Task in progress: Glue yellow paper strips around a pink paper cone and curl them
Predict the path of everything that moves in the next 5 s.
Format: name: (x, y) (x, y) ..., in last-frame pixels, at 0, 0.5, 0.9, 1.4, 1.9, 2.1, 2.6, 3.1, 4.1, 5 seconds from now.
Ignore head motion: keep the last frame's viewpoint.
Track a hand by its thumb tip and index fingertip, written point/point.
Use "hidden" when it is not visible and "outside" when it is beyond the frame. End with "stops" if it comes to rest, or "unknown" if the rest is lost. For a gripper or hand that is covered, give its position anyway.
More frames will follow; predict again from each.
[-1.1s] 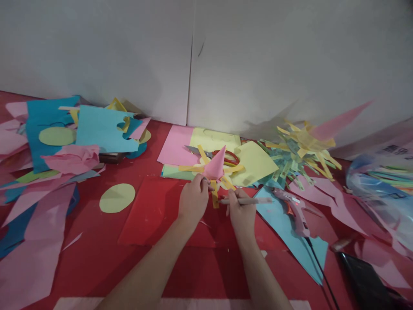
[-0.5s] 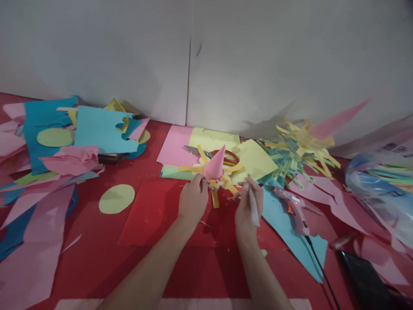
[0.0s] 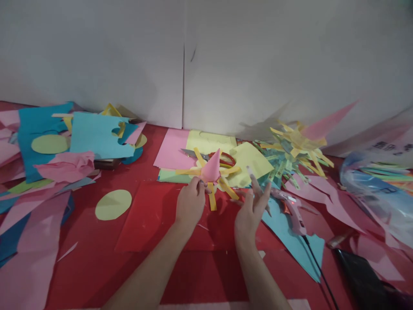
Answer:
pink paper cone with yellow strips: (211, 172) (211, 171) (212, 171) (212, 171) (211, 171) (210, 169) (234, 190) (209, 221) (210, 226) (206, 240)
white and pink pen: (248, 197) (247, 190) (244, 190) (242, 190) (247, 198) (247, 203) (252, 205) (260, 209) (255, 212) (255, 211)
left hand: (201, 184)/(206, 188) (201, 184)/(205, 188) (201, 184)/(205, 188) (202, 183)/(206, 188) (199, 184)/(204, 185) (207, 187)/(210, 187) (179, 211)/(182, 201) (175, 218)/(195, 222) unknown

